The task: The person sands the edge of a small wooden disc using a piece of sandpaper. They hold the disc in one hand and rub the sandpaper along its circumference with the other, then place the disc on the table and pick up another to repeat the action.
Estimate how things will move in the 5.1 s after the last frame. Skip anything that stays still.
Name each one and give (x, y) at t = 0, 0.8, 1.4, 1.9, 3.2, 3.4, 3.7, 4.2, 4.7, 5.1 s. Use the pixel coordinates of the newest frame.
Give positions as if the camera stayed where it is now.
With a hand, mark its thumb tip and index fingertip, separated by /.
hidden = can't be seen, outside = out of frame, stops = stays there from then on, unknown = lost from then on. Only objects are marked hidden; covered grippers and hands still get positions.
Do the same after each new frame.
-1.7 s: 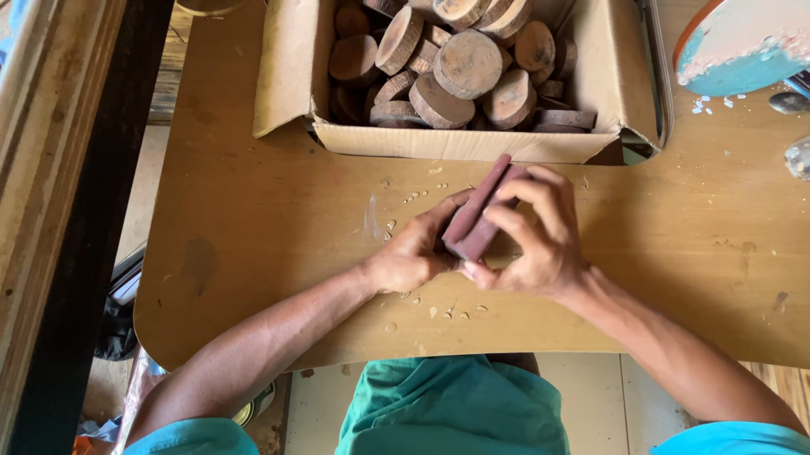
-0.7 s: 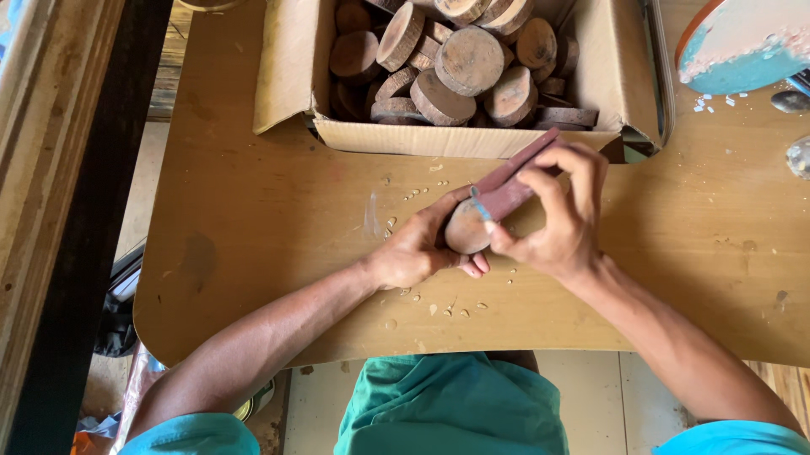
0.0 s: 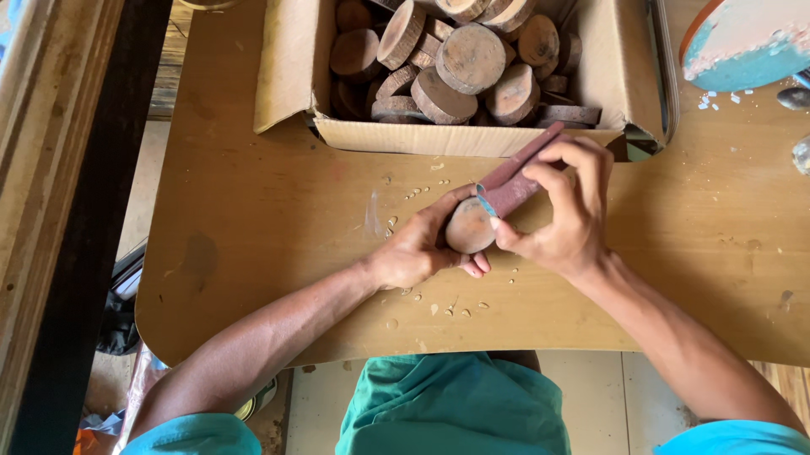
folded maroon sandpaper: (523, 173) (520, 173) (491, 206) (514, 193) (505, 181) (493, 190) (487, 195) (502, 186) (515, 172) (515, 172)
right hand: (490, 220)/(523, 178) (487, 225)/(522, 178) (465, 254)/(494, 205) (486, 249)/(515, 196) (475, 231)/(507, 182) (468, 238)/(498, 189) (463, 241)/(493, 192) (475, 234)/(506, 184) (484, 221)/(517, 174) (483, 218)/(518, 172)

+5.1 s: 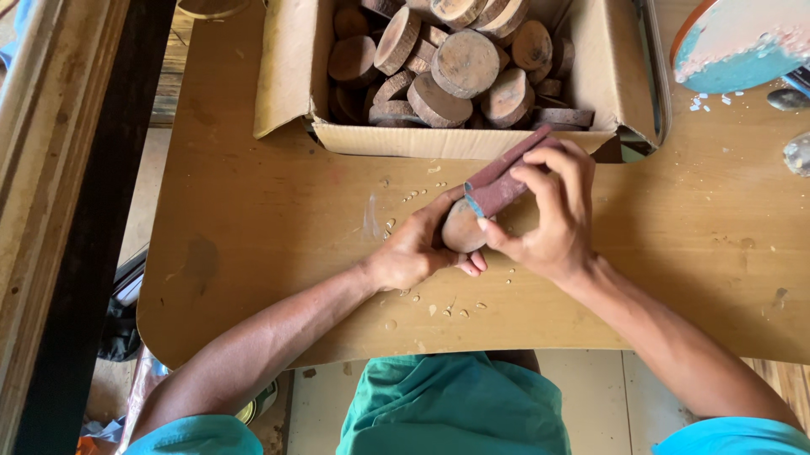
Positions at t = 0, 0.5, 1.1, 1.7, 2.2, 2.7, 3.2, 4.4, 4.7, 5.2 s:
folded maroon sandpaper: (510, 173) (506, 178) (498, 189) (506, 184) (499, 192) (489, 195) (504, 179) (503, 179) (479, 208) (500, 191)
right hand: (480, 219)/(513, 173) (474, 225)/(505, 179) (471, 237)/(499, 188) (480, 229)/(509, 184) (473, 241)/(500, 195) (467, 239)/(495, 196) (475, 224)/(507, 181) (474, 226)/(505, 180) (460, 255)/(484, 206) (477, 244)/(502, 192)

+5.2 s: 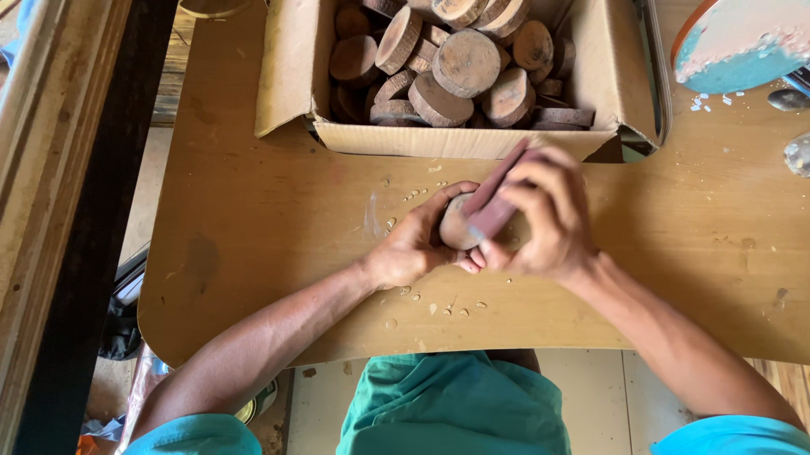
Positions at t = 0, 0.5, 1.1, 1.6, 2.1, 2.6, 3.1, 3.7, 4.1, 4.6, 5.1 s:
folded maroon sandpaper: (501, 191) (518, 177) (492, 208) (495, 199) (515, 184) (513, 175) (494, 188) (481, 202) (483, 201) (498, 187) (508, 180)
right hand: (479, 243)/(504, 191) (491, 231)/(519, 183) (476, 260)/(497, 208) (475, 252)/(500, 200) (489, 238)/(514, 187) (483, 226)/(512, 178) (469, 238)/(496, 188) (461, 253)/(484, 199) (463, 253)/(486, 201) (474, 240)/(500, 189) (478, 234)/(506, 182)

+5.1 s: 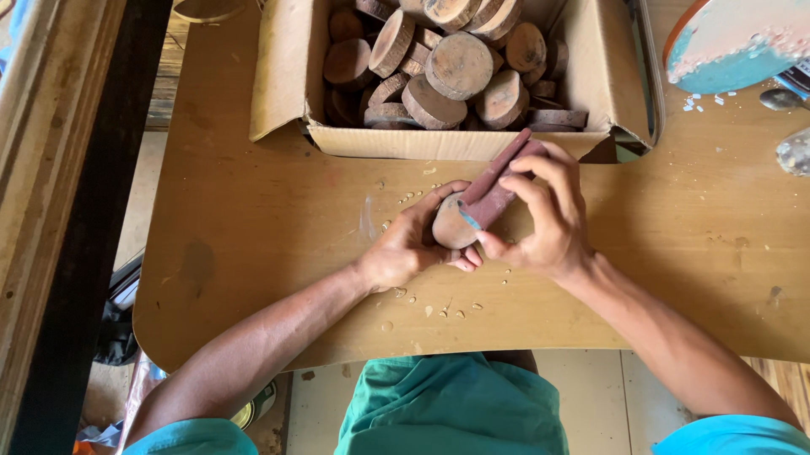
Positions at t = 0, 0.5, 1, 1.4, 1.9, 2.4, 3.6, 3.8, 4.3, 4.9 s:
folded maroon sandpaper: (501, 182) (488, 196) (474, 209) (478, 201) (474, 205) (488, 185) (478, 204) (502, 186) (482, 196) (496, 178)
right hand: (472, 236)/(500, 184) (463, 251)/(486, 198) (458, 257)/(476, 206) (461, 250)/(481, 201) (457, 253)/(476, 202) (464, 232)/(491, 182) (461, 253)/(481, 207) (478, 236)/(499, 193) (461, 244)/(484, 199) (472, 229)/(501, 188)

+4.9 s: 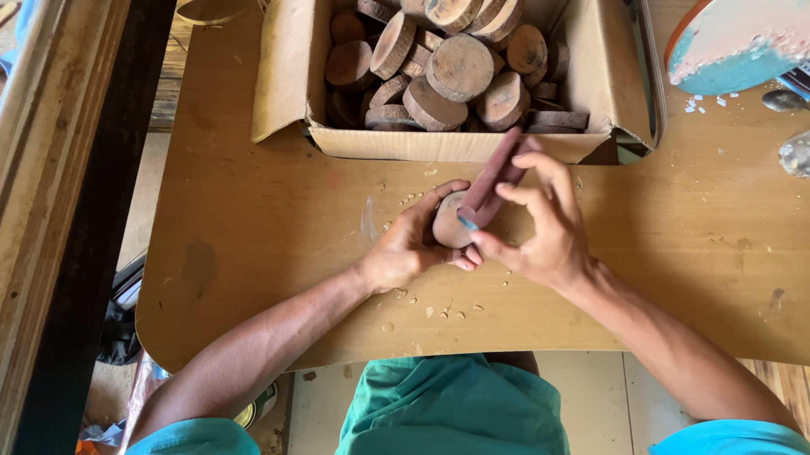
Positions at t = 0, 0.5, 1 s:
folded maroon sandpaper: (497, 179) (505, 167) (475, 204)
right hand: (474, 231)/(503, 189) (469, 225)/(505, 188) (456, 259)/(490, 219)

